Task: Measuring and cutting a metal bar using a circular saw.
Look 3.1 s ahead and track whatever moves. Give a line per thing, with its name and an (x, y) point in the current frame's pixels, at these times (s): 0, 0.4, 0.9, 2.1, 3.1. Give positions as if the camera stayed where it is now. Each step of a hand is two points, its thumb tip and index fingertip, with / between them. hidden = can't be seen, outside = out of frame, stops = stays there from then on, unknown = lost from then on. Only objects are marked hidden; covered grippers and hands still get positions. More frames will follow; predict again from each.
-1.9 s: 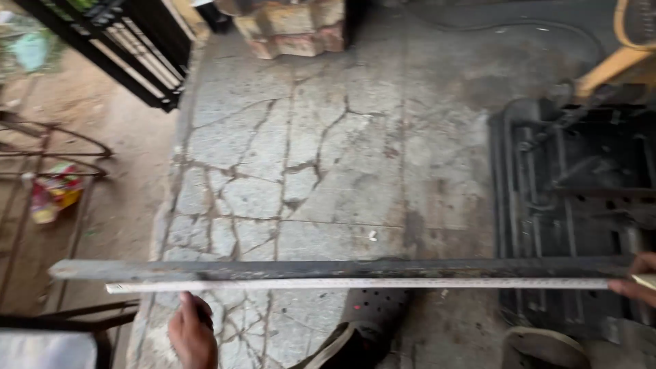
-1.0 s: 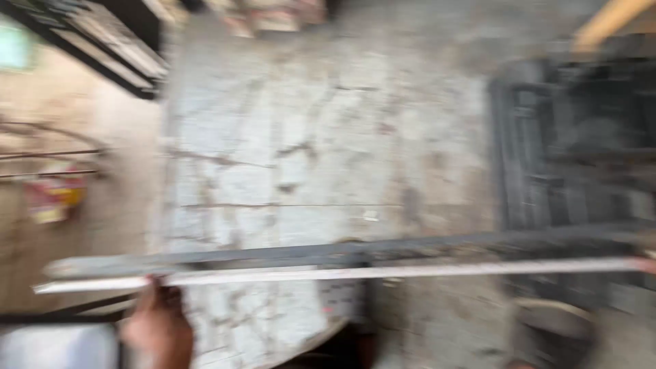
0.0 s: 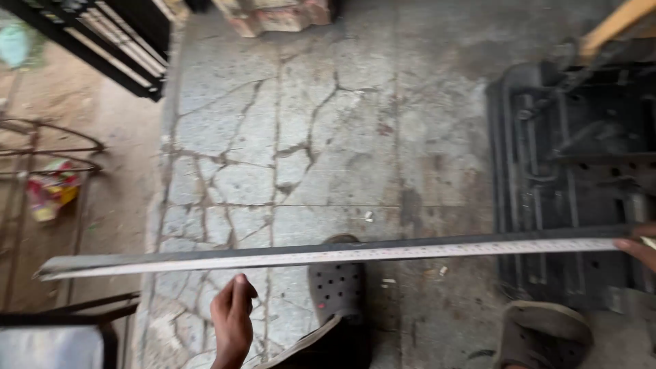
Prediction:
long dark metal bar: (343, 247) (400, 245) (471, 241) (629, 237) (628, 241)
tape measure: (648, 243) outside outside outside outside
small white chalk piece: (388, 281) hidden hidden (588, 236) hidden
left hand: (246, 281)/(254, 300) (395, 290)/(407, 274) (416, 307)/(423, 307) (602, 228)/(610, 234) (607, 225)/(615, 229)
right hand: (628, 250)/(646, 250) (625, 245)/(646, 238) (627, 248)/(654, 239) (641, 249)/outside (642, 256)/outside

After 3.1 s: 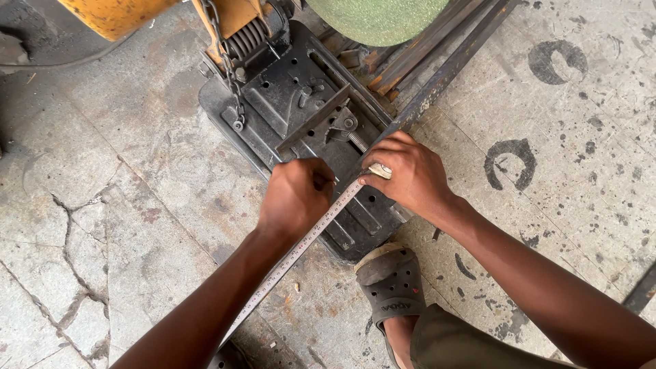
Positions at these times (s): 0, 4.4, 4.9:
tape measure: (379, 171) (349, 300) (349, 300)
right hand: (363, 182)/(369, 166) (461, 216)/(456, 211) (458, 207)/(454, 203)

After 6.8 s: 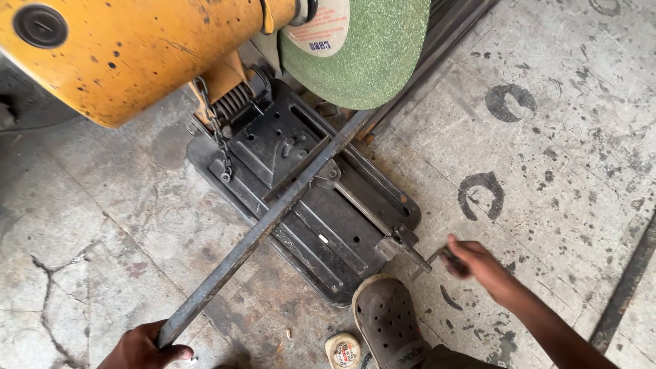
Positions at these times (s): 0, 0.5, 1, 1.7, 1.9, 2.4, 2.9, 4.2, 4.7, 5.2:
long dark metal bar: (261, 231) (263, 230) (269, 230) (265, 224) (264, 223) (261, 233) (264, 228) (272, 236) (272, 232) (248, 253)
left hand: (188, 352)/(180, 336) (189, 350)/(180, 337) (185, 353)/(174, 333) (178, 356)/(175, 333) (179, 351)/(174, 330) (184, 343)/(179, 331) (163, 334)/(170, 310) (165, 340)/(152, 338) (203, 306)/(183, 331) (165, 348)/outside
right hand: (452, 243)/(449, 278) (406, 286)/(411, 300) (442, 283)/(444, 284) (412, 293)/(421, 302) (407, 299)/(406, 294) (444, 251)/(439, 240) (406, 262)/(414, 255) (466, 237)/(465, 230) unknown

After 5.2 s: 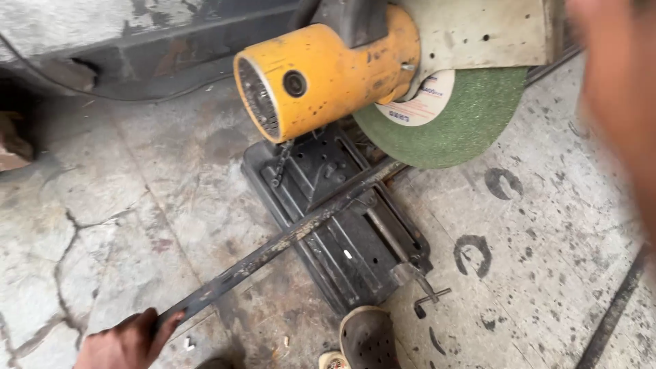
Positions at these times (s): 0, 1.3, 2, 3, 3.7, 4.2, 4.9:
long dark metal bar: (272, 249) (258, 263) (249, 270) (258, 260) hidden hidden (238, 264)
saw vise crank handle: (430, 299) (431, 284) (440, 298) stops
yellow chop saw head with green disc: (384, 62) (384, 62) (384, 62) (408, 152) (415, 161) (416, 156) (409, 154)
left hand: (179, 318)/(150, 336) (183, 318)/(151, 343) (203, 306)/(172, 335) (191, 307)/(175, 319) unknown

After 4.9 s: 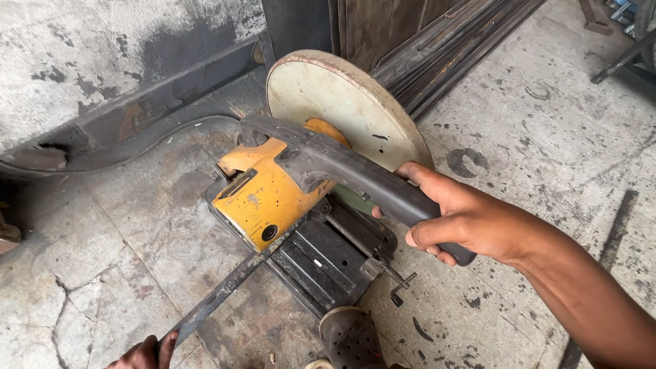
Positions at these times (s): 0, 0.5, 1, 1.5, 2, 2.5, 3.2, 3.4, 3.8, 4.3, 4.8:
long dark metal bar: (220, 293) (228, 286) (216, 300) (235, 279) (230, 282) stops
yellow chop saw head with green disc: (310, 164) (308, 144) (311, 145) (313, 157) (309, 160) (305, 155) (309, 164) stops
left hand: (171, 331)/(158, 358) (173, 334)/(155, 352) (169, 329)/(153, 321) (188, 339)/(169, 328) (186, 336)/(171, 333) (181, 335)/(166, 330) (183, 324)/(172, 345) (183, 323)/(173, 342) (182, 321)/(171, 335) stops
right hand: (410, 243)/(382, 191) (383, 197)/(371, 149) (381, 187)/(375, 145) (381, 210)/(373, 176) (383, 220)/(374, 179) (379, 217)/(366, 169) (382, 226)/(371, 183) (385, 227)/(373, 183) (386, 229)/(374, 183) stops

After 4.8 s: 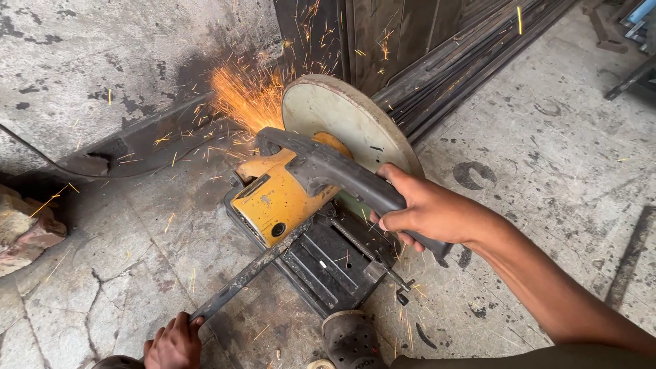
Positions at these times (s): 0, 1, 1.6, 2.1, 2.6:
long dark metal bar: (241, 281) (242, 273) (252, 268) stops
yellow chop saw head with green disc: (316, 172) (311, 155) (309, 116) stops
right hand: (381, 224)/(366, 185) (459, 207)/(426, 196) (394, 314)/(396, 312) (390, 302)/(398, 312) (392, 313)/(399, 318)

